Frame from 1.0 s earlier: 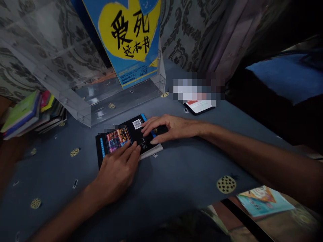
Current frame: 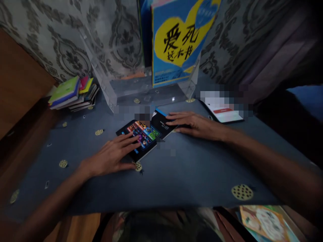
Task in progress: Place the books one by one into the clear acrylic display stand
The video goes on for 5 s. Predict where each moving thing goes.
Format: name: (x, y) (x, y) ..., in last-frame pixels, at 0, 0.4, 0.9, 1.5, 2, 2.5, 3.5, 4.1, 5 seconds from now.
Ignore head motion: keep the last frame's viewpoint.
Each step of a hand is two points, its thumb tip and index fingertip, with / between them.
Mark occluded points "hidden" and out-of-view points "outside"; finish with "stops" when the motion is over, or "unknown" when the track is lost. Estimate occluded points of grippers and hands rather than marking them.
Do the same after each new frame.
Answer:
blue book with Earth cover: (146, 133) (146, 133) (146, 134) (146, 134) (145, 132) (145, 137) (153, 148) (151, 144) (139, 146)
left hand: (136, 167)/(142, 144) (136, 163)/(140, 151) (134, 158)/(141, 153) (136, 155)/(138, 157) (133, 151)/(137, 154) (125, 136)/(127, 128) (119, 125)/(116, 135) (134, 129)/(137, 124) (138, 126)/(138, 125)
right hand: (175, 130)/(165, 124) (166, 139)/(155, 134) (151, 155)/(140, 151) (150, 153)/(142, 150) (148, 154)/(141, 151) (149, 168)/(139, 153) (155, 107)/(152, 110) (148, 136)/(138, 127) (169, 121)/(159, 118)

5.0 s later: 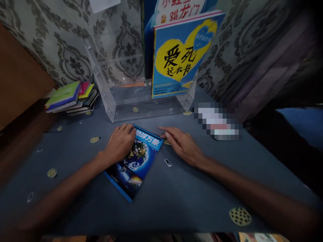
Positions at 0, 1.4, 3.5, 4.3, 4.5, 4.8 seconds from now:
blue book with Earth cover: (134, 157) (131, 155) (133, 141) (136, 141) stops
left hand: (134, 136)/(135, 134) (157, 160)/(149, 152) (142, 156)/(145, 154) (129, 130)/(130, 124) stops
right hand: (165, 134)/(156, 129) (159, 145)/(151, 141) (150, 159)/(143, 130) (133, 138)/(134, 124) (138, 137)/(140, 121) (143, 152)/(142, 128)

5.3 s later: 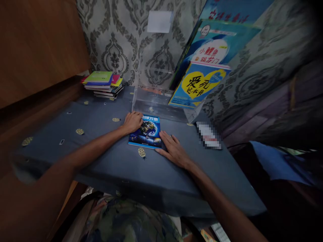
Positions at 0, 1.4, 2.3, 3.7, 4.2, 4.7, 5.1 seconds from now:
blue book with Earth cover: (146, 130) (149, 128) (164, 125) (212, 82) (201, 88) (193, 99) (190, 100)
left hand: (141, 119)/(142, 119) (144, 102)/(145, 109) (159, 113)/(154, 123) (182, 89)/(187, 87) (181, 94)/(186, 90) (179, 98)/(182, 94) (179, 93)/(175, 93)
right hand: (155, 149)/(156, 132) (158, 115)/(158, 113) (179, 122)/(184, 109) (235, 84)/(228, 77) (218, 88)/(215, 81) (207, 99)/(206, 95) (209, 100)/(210, 94)

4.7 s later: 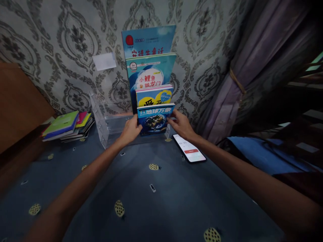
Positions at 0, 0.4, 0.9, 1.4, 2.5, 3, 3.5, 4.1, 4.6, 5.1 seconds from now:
blue book with Earth cover: (154, 121) (154, 121) (154, 122) (154, 122) (157, 128) stops
thin lime green book: (61, 122) (61, 122) (61, 122) (61, 122) (61, 122) (61, 122) (62, 123) (61, 128) (61, 140) (75, 182)
left hand: (141, 124)/(142, 120) (139, 120)/(137, 119) (140, 119)/(137, 118) (139, 121)/(136, 120) (140, 130)/(137, 127) (97, 137)/(98, 136) (76, 134)/(66, 122) (66, 139)/(66, 130) (59, 155)/(67, 143) (64, 216)/(82, 196)
right hand: (167, 118)/(165, 114) (170, 117)/(168, 110) (168, 117)/(165, 117) (169, 118)/(166, 118) (169, 126)/(167, 123) (170, 131)/(171, 129) unknown

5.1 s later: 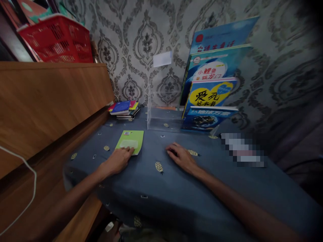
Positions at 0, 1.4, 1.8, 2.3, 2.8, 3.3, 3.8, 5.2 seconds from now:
thin lime green book: (130, 143) (152, 156) (152, 158) (151, 156) (152, 153) (154, 151) (156, 145) (150, 156)
left hand: (125, 156)/(134, 152) (138, 158)/(144, 152) (156, 146)/(163, 142) (169, 154)/(169, 154) (173, 161)/(169, 160) (172, 157)/(168, 158) (174, 158)/(172, 158) (157, 146)/(163, 144)
right hand: (168, 151)/(165, 152) (160, 148)/(157, 140) (166, 145)/(161, 136) (170, 140)/(165, 135) (175, 143)/(168, 139) (180, 146)/(173, 143) (179, 150)/(173, 152) (170, 145)/(163, 141)

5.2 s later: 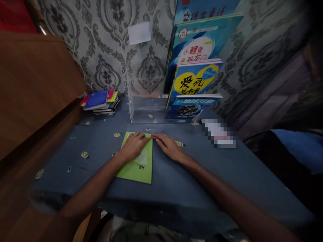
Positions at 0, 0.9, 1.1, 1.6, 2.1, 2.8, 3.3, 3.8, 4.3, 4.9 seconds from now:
thin lime green book: (137, 156) (136, 157) (135, 157) (136, 149) stops
left hand: (143, 142)/(149, 139) (144, 184)/(147, 173) (145, 180)/(147, 171) (147, 167)/(148, 163) (146, 168)/(150, 163) (128, 177)/(134, 171) (123, 172)/(126, 169) (126, 144)/(128, 136) (127, 137)/(129, 132) (139, 135)/(144, 131)
right hand: (156, 139)/(149, 136) (152, 153)/(146, 151) (150, 160)/(143, 158) (152, 157)/(145, 157) (153, 160)/(146, 161) (152, 167)/(149, 172) (149, 172)/(146, 175) (143, 151)/(138, 143) (143, 136)/(139, 130) (148, 139)/(144, 133)

